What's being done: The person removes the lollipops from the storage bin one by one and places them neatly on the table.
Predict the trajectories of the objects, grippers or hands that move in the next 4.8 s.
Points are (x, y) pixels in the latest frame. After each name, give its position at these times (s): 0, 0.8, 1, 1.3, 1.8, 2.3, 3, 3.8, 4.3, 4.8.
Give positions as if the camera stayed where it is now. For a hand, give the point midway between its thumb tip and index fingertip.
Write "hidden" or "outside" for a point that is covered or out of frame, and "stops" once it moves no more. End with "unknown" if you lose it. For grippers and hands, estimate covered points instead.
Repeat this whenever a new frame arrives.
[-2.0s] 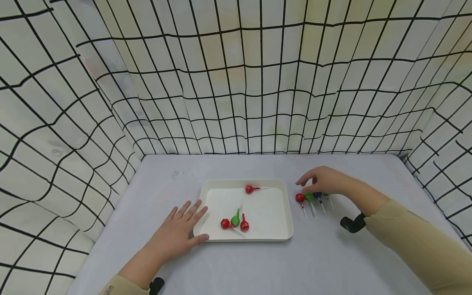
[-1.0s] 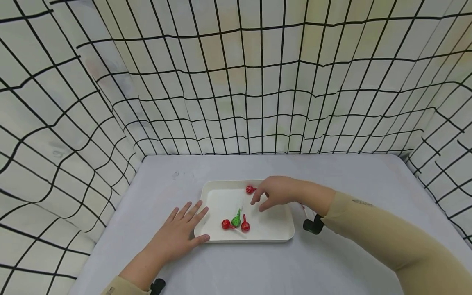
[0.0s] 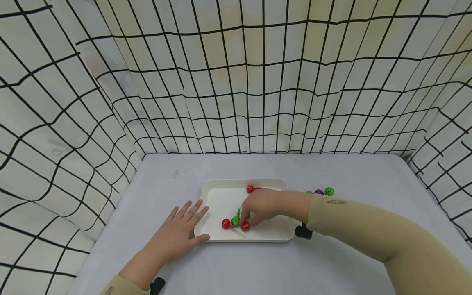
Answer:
red lollipop: (246, 225) (254, 220) (255, 219) (257, 221) (257, 221) (257, 221) (259, 218) (269, 193) (301, 180) (335, 182)
right hand: (237, 226) (245, 220) (246, 218) (245, 219) (246, 222) (247, 223) (248, 220) (258, 195) (289, 181) (322, 181)

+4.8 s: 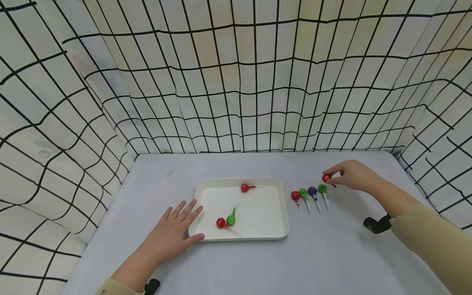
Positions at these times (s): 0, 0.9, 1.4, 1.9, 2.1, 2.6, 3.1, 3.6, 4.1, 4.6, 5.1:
red lollipop: (327, 179) (334, 191) (335, 191) (336, 191) (336, 191) (333, 191) (331, 191) stops
right hand: (314, 179) (320, 187) (324, 184) (323, 187) (323, 187) (322, 187) (319, 188) (318, 188) (318, 185) (310, 187) (309, 189)

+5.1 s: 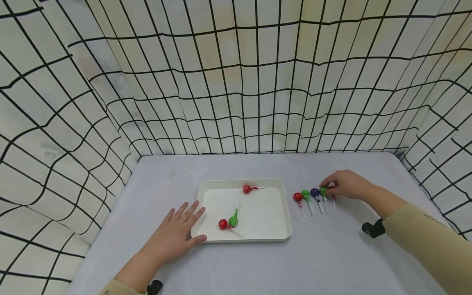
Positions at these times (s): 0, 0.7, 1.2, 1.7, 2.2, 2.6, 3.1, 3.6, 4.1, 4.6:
right hand: (312, 191) (311, 188) (299, 187) (274, 188) (248, 191) (232, 199) (223, 217) (223, 224) (226, 218) (226, 214)

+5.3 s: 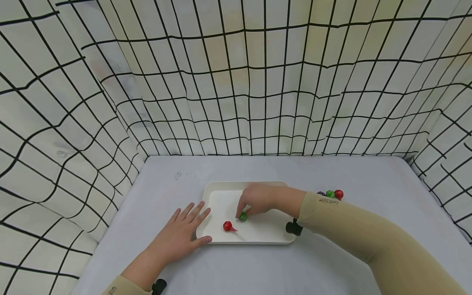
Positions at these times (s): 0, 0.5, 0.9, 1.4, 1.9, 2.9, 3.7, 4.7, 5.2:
green lollipop: (243, 216) (244, 217) (245, 218) (246, 218) (249, 210) (291, 189) (346, 193) (350, 196) (350, 196)
right hand: (233, 217) (234, 218) (233, 219) (234, 218) (237, 209) (277, 185) (329, 188) (333, 193) (333, 188)

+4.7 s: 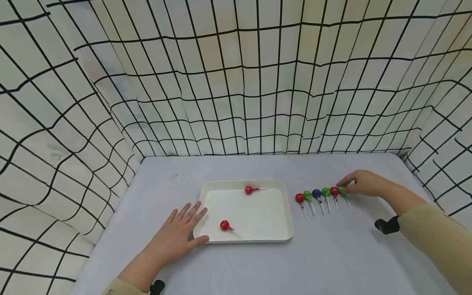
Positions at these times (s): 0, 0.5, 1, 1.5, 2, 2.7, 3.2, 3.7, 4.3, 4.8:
right hand: (328, 190) (329, 186) (324, 185) (304, 183) (279, 182) (236, 190) (224, 210) (213, 223) (213, 225) (215, 220)

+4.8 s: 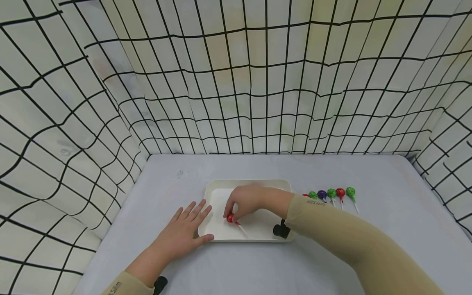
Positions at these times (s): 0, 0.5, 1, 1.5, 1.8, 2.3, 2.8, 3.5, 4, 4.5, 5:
red lollipop: (233, 220) (240, 210) (258, 195) (287, 187) (308, 187) (347, 191) (366, 190) (360, 194) stops
right hand: (220, 219) (227, 208) (245, 194) (273, 186) (294, 185) (332, 187) (350, 187) (345, 190) (343, 190) (342, 186) (331, 184)

